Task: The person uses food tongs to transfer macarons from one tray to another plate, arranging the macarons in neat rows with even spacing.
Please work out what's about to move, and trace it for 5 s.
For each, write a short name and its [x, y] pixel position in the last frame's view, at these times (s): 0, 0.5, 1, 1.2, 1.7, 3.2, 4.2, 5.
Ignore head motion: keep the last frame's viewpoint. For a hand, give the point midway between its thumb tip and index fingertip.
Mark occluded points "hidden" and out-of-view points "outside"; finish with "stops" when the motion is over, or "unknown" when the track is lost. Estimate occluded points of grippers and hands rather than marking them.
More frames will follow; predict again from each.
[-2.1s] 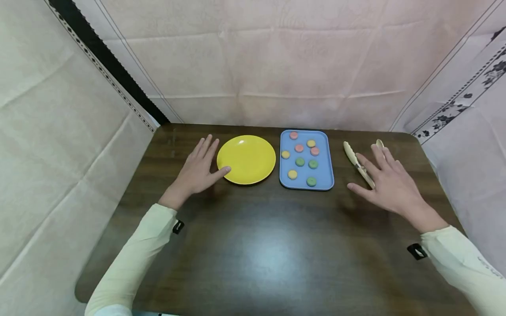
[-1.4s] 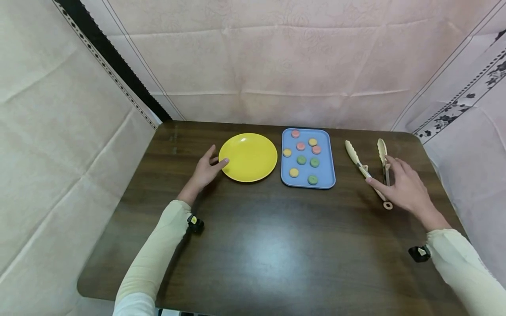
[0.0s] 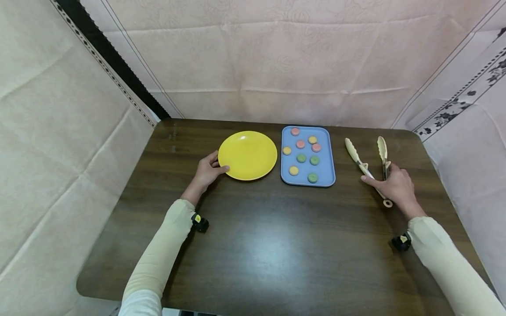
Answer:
cream and steel food tongs: [376, 168] [375, 167] [379, 162] [380, 162] [391, 156] [354, 178] stops
right hand: [372, 175] [373, 177] [377, 173] [379, 172] [392, 163] [361, 182] [355, 182] [355, 182]

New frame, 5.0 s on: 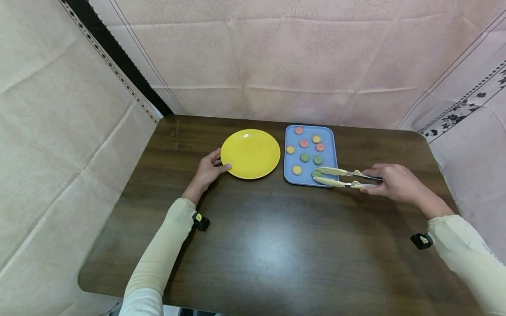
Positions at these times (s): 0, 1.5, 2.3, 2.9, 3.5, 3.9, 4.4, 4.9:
cream and steel food tongs: [355, 179] [297, 140] [271, 142] [266, 145] [276, 141] [301, 139] [330, 158] [333, 173]
green macaron: [317, 175] [264, 134] [242, 138] [239, 142] stops
right hand: [360, 183] [302, 143] [275, 146] [269, 148] [281, 144] [307, 145] [336, 164] [338, 178]

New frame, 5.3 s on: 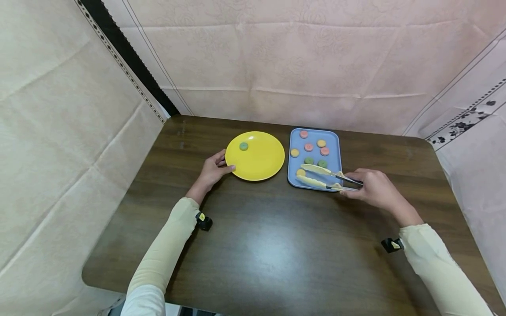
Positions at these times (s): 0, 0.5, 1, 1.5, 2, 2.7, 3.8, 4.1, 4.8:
cream and steel food tongs: [338, 180] [337, 181] [336, 178] [324, 158] [305, 145] [285, 146] [313, 141] [338, 149] [359, 170]
yellow macaron: [301, 173] [301, 172] [300, 170] [288, 151] [271, 139] [256, 143] stops
right hand: [341, 185] [340, 186] [340, 183] [330, 163] [309, 149] [289, 150] [317, 146] [341, 154] [362, 176]

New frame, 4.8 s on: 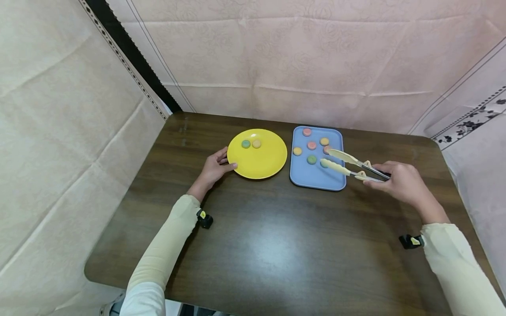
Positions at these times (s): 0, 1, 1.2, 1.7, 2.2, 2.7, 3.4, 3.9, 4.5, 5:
cream and steel food tongs: [363, 169] [360, 173] [359, 167] [330, 149] [307, 144] [298, 145] [298, 146] [324, 146] [349, 169] [345, 171]
green macaron: [324, 164] [325, 160] [323, 154] [294, 138] [275, 137] [270, 140] stops
right hand: [366, 175] [365, 178] [362, 172] [334, 154] [311, 149] [303, 150] [302, 150] [328, 151] [354, 174] [349, 177]

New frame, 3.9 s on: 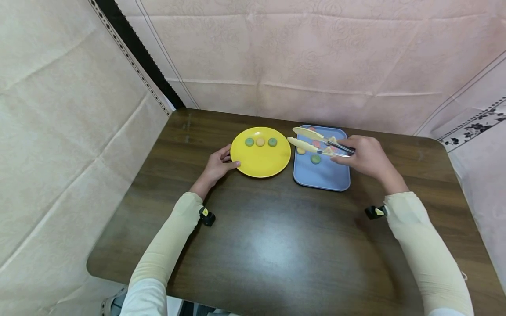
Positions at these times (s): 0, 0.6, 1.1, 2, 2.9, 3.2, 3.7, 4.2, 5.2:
cream and steel food tongs: [330, 146] [354, 170] [350, 172] [350, 170] [302, 145] [289, 150] [282, 154] [281, 153] [338, 150]
green macaron: [315, 159] [315, 159] [315, 159] [316, 156] [266, 138] [256, 144] [250, 148] stops
right hand: [333, 151] [359, 174] [354, 178] [354, 175] [307, 151] [291, 154] [284, 157] [285, 155] [343, 156]

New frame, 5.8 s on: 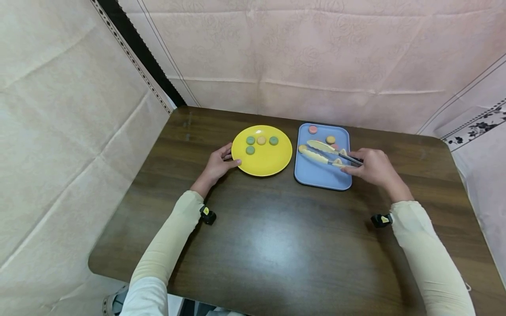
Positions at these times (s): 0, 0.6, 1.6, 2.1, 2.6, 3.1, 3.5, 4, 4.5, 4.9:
cream and steel food tongs: [339, 157] [336, 158] [337, 147] [315, 144] [298, 150] [292, 154] [295, 152] [331, 145] [366, 152] [369, 157]
yellow macaron: [302, 148] [303, 148] [301, 136] [280, 136] [266, 144] [262, 148] stops
right hand: [343, 162] [340, 163] [341, 152] [319, 149] [302, 154] [296, 157] [300, 156] [336, 150] [369, 158] [373, 163]

